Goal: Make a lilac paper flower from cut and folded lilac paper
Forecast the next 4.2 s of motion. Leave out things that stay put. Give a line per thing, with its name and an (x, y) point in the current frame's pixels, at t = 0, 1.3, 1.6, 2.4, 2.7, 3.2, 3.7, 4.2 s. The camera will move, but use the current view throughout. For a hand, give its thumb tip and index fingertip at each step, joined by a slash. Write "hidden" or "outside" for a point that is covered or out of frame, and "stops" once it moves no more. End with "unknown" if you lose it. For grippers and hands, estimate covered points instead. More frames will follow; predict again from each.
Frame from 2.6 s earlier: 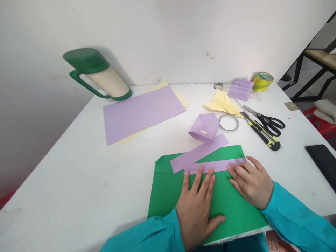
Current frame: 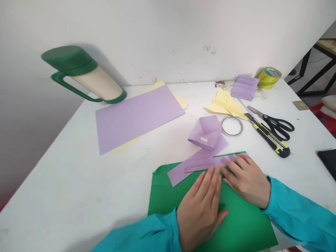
folded lilac paper strip: (216, 162) (214, 163) (215, 163) (218, 161) (215, 162) (217, 162) (218, 165) (227, 165)
black and yellow utility knife: (269, 137) (269, 137) (269, 137) (269, 137) (269, 137) (269, 137) (269, 137) (268, 129)
left hand: (227, 210)/(220, 176) (214, 195)/(194, 171) (212, 193)/(193, 170) (223, 188)/(222, 169) (202, 182)/(206, 172) (183, 177)/(193, 175) (182, 174)/(189, 174) (234, 173)/(233, 166)
right hand: (223, 178)/(219, 167) (253, 165)/(249, 167) (255, 165)/(250, 167) (232, 162)/(236, 160) (238, 161)/(239, 158) (248, 159)/(249, 154) (261, 144)/(263, 143) (268, 138)/(271, 128)

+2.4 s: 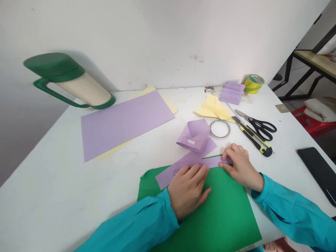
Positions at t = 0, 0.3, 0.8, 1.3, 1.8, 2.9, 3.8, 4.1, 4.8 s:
folded lilac paper strip: (206, 163) (203, 164) (204, 163) (205, 167) (214, 166) (216, 160) stops
black and yellow utility knife: (254, 137) (254, 137) (254, 137) (254, 137) (255, 130) (253, 157) (254, 159) stops
left hand: (211, 188)/(210, 171) (189, 184)/(194, 174) (170, 180)/(181, 178) (169, 177)/(176, 177) (221, 173)/(221, 167) (220, 191)/(223, 162) (224, 192)/(227, 161) stops
right hand: (220, 163)/(223, 161) (225, 162)/(226, 159) (234, 159)/(235, 155) (245, 144)/(247, 143) (253, 139)/(255, 129) (258, 163)/(248, 152) (258, 164)/(249, 154) (260, 164)/(250, 155) (260, 166)/(250, 157)

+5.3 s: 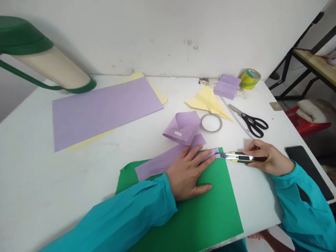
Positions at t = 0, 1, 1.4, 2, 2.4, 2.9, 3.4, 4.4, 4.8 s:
black and yellow utility knife: (243, 157) (242, 159) (238, 158) (238, 160) (235, 160) (234, 160) stops
left hand: (210, 188)/(215, 157) (211, 189)/(215, 157) (204, 192)/(210, 157) stops
right hand: (248, 163)/(240, 154) (247, 164)/(238, 154) (244, 164)/(236, 153) (244, 164)/(235, 154) (241, 165)/(231, 154) (240, 165)/(231, 155) (238, 167)/(229, 156) stops

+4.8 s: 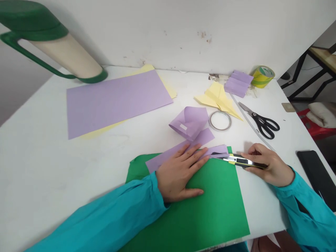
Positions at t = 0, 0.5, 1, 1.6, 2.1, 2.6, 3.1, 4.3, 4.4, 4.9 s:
black and yellow utility knife: (241, 161) (240, 161) (244, 159) (235, 163) (231, 164) (235, 161) (233, 161) (230, 155) (230, 155) (235, 158)
left hand: (202, 194)/(210, 157) (203, 193)/(211, 156) (203, 194)/(210, 155) (204, 194)/(209, 154) (203, 194)/(209, 154) (195, 189)/(211, 161) (196, 199)/(206, 160) stops
right hand: (247, 165)/(237, 154) (247, 165)/(237, 154) (248, 165)/(239, 153) (243, 168)/(233, 156) (240, 169)/(230, 157) (242, 165)/(233, 155) (242, 166)/(234, 157) (239, 159)/(229, 151) (239, 158)/(228, 150) (243, 160)/(233, 153)

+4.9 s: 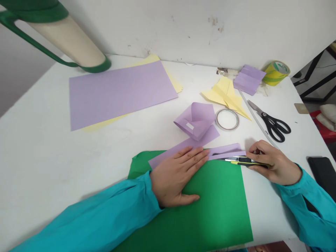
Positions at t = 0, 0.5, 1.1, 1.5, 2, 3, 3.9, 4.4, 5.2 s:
black and yellow utility knife: (243, 161) (243, 161) (240, 162) (238, 163) (235, 163) (233, 163) (233, 161) (236, 161) (232, 163)
left hand: (199, 200)/(211, 158) (200, 200)/(211, 158) (200, 200)/(211, 158) (200, 200)/(210, 158) (200, 200)/(210, 158) (183, 201)/(200, 163) (195, 202)/(206, 160) stops
right hand: (251, 164)/(241, 156) (251, 165)/(240, 156) (249, 167)/(237, 158) (247, 167)/(236, 158) (244, 169)/(235, 159) (243, 168)/(233, 158) (244, 166)/(235, 158) (247, 165)/(237, 156) (243, 168)/(232, 157)

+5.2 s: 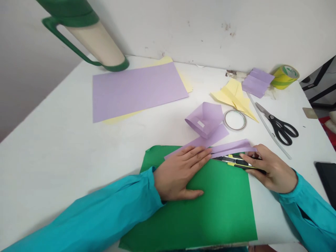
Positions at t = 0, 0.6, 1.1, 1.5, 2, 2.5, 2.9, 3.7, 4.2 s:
black and yellow utility knife: (238, 162) (238, 159) (233, 162) (231, 161) (232, 160) (234, 161) (232, 162) (227, 163) (230, 160)
left hand: (202, 196)/(213, 156) (190, 187)/(205, 159) (193, 189)/(206, 158) (194, 189)/(206, 158) (193, 189)/(206, 158) (194, 190)/(207, 156) (194, 190)/(206, 157) (194, 191)/(206, 157) (187, 187)/(202, 161)
right hand: (248, 167)/(238, 156) (249, 166)/(240, 154) (244, 169)/(235, 158) (242, 169)/(234, 156) (244, 167)/(235, 155) (246, 168)/(235, 155) (244, 169)/(234, 157) (239, 170)/(229, 157) (241, 166)/(230, 154)

